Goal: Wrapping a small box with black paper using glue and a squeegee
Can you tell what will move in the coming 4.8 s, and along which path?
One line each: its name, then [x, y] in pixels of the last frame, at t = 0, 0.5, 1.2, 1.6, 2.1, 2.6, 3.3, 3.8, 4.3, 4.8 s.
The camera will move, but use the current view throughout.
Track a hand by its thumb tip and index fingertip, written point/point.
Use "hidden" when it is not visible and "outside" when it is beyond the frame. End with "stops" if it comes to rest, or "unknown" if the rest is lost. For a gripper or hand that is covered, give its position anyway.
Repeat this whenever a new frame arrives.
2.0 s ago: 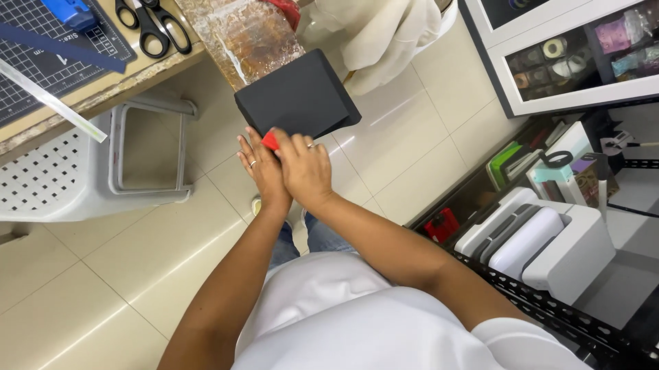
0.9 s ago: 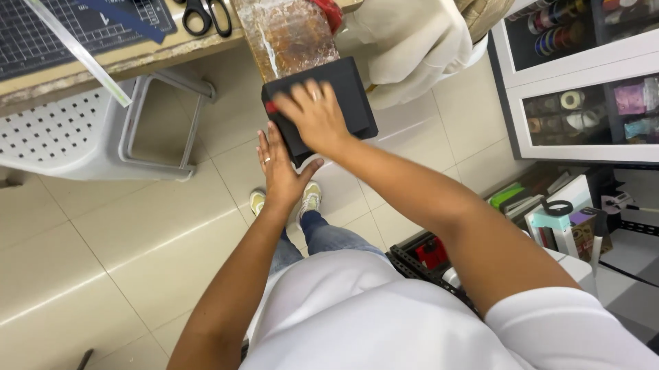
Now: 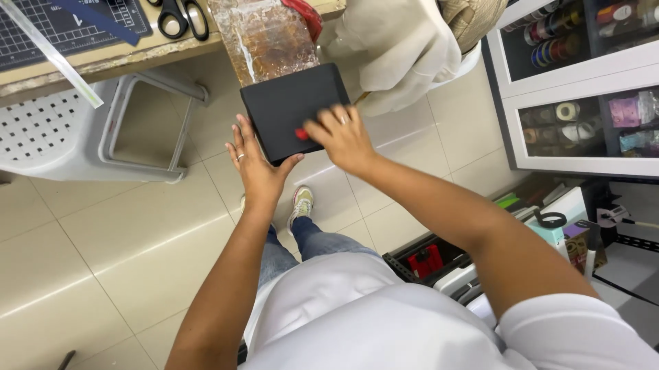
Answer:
small box with black paper wrap: [295, 109] [298, 107] [298, 107] [300, 108] [298, 111] [294, 111] [285, 121] [294, 114] [302, 110] [311, 113]
red squeegee: [303, 134] [286, 146] [316, 111] [326, 110] [315, 118] [313, 127] [277, 61] [245, 10] stops
left hand: [304, 159]/[239, 115] [307, 160]/[239, 120] [303, 156]/[283, 107] [304, 157]/[287, 109] [305, 154]/[236, 117] [291, 159]/[234, 123] [288, 158]/[234, 121] [277, 151]/[257, 120] [302, 130]/[280, 93] [299, 86]/[269, 57]
right hand: [317, 132]/[307, 127] [298, 147]/[289, 138] [330, 111]/[322, 105] [339, 110]/[336, 103] [322, 129]/[319, 103] [319, 137]/[322, 114] [290, 73]/[282, 41] [338, 93]/[338, 92] [348, 90]/[342, 95] [349, 107]/[356, 95]

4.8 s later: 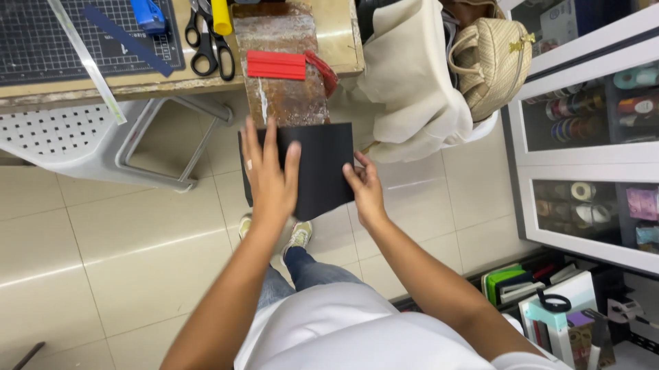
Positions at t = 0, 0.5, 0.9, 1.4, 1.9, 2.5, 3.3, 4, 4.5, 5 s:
small box with black paper wrap: [307, 168] [301, 162] [272, 163] [282, 162] [282, 161] [284, 163] [285, 160] [288, 175] stops
yellow-handled glue roller: [219, 10] [219, 10] [219, 10] outside outside outside outside [296, 224] [282, 219] [268, 190]
left hand: [295, 147]/[272, 118] [330, 214]/[304, 156] [308, 195]/[325, 160] [308, 205]/[328, 166] [309, 208]/[326, 167] [309, 207]/[327, 164] [320, 197]/[329, 156] [283, 209]/[256, 185] stops
right hand: [347, 165]/[357, 154] [341, 139]/[362, 122] outside outside outside outside [269, 22]/outside [307, 255]/[303, 234] [285, 247]/[286, 224] [270, 220]/[274, 195]

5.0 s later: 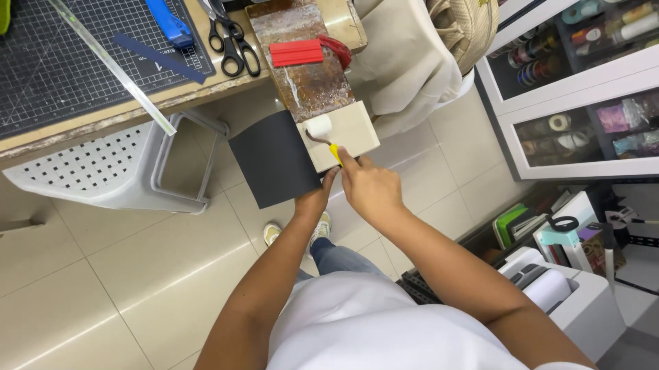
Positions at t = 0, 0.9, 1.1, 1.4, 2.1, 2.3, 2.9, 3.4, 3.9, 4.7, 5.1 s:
yellow-handled glue roller: [335, 150] [374, 167] [369, 135] [374, 136] [393, 153] [400, 165] [402, 163] [402, 166] [421, 142] [364, 113] [393, 126]
right hand: [345, 173]/[342, 152] [384, 184]/[378, 169] [378, 156]/[373, 138] [385, 156]/[380, 139] [404, 173]/[399, 157] [411, 185]/[407, 169] [414, 185]/[408, 168] [416, 186]/[410, 171] [442, 158]/[430, 144] [382, 114]/[371, 109] [411, 128]/[401, 124]

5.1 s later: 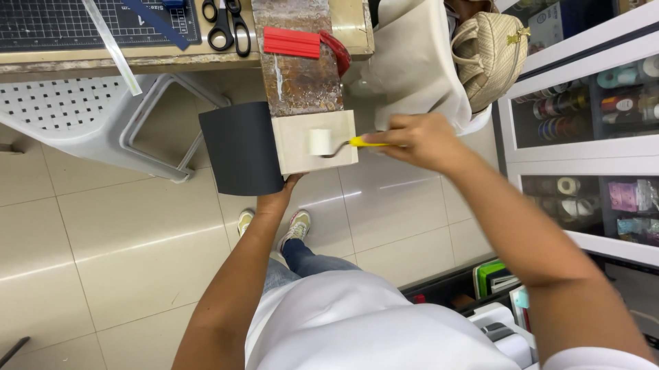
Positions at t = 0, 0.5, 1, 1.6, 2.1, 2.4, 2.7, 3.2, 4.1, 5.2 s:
yellow-handled glue roller: [358, 142] [371, 162] [329, 167] [388, 160] [338, 151] [318, 158] [311, 174] [298, 157] [346, 178] [351, 156]
left hand: [300, 173]/[277, 153] [300, 176]/[276, 157] [298, 173]/[276, 158] [300, 171]/[273, 157] [302, 169]/[272, 160] [302, 177]/[283, 162] [301, 180]/[287, 162] [297, 175]/[285, 155] [306, 186]/[292, 161] [311, 197]/[296, 168]
right hand: [377, 148]/[366, 141] [389, 168]/[379, 164] [348, 175]/[339, 170] [407, 167]/[399, 161] [351, 163]/[343, 153] [321, 183]/[317, 166] [307, 187]/[307, 171] [284, 163]/[287, 147] [344, 191]/[347, 179] [351, 170]/[354, 159]

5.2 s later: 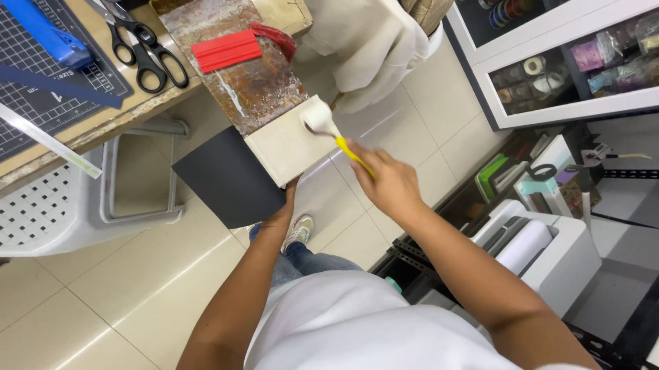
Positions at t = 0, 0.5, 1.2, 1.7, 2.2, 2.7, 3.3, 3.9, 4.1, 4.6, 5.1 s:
small box with black paper wrap: [286, 144] [287, 147] [282, 158] [292, 150] [299, 151] [295, 149] [282, 146] [284, 151] stops
yellow-handled glue roller: [342, 144] [264, 49] [179, 10] stops
thin brown paintbrush: hidden hidden outside outside outside outside outside [286, 172] [289, 168] [282, 165] [276, 157]
left hand: [319, 196]/[293, 176] [316, 193]/[285, 174] [298, 187]/[273, 179] [302, 184]/[281, 177] [304, 190]/[285, 186] [301, 189]/[283, 185] [276, 190]/[262, 177] [261, 197]/[253, 186] stops
right hand: [353, 165]/[351, 152] [262, 72]/[250, 44] outside outside outside outside outside [265, 163]/[273, 174] [266, 159]/[274, 171] [262, 154]/[272, 168] [254, 147]/[266, 160]

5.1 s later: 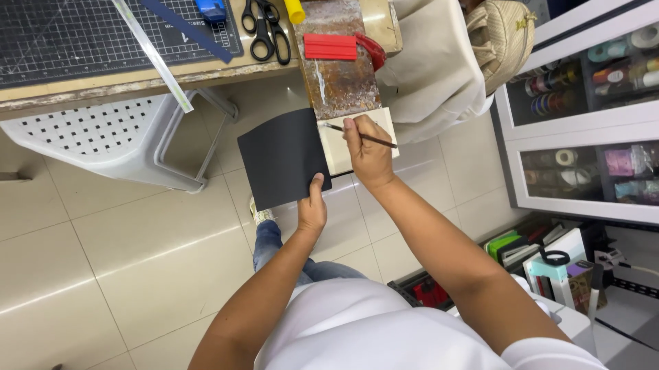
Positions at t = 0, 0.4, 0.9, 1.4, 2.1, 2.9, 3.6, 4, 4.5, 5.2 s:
thin brown paintbrush: [360, 136] [359, 178] [374, 203] [370, 188] [357, 164] [372, 152] [380, 193] [409, 130] outside outside
left hand: [318, 178]/[311, 168] [319, 176]/[309, 165] [319, 176]/[310, 164] [321, 179]/[314, 170] [320, 184]/[313, 175] [321, 182]/[315, 174] [321, 183]/[313, 172] [343, 209]/[325, 188] [348, 170]/[332, 152] [352, 186]/[342, 164]
right hand: [347, 120]/[348, 137] [344, 166]/[346, 175] [362, 193]/[363, 204] [356, 177]/[357, 185] [342, 156]/[346, 165] [355, 137]/[360, 152] [368, 181]/[370, 193] [397, 111]/[386, 130] outside outside

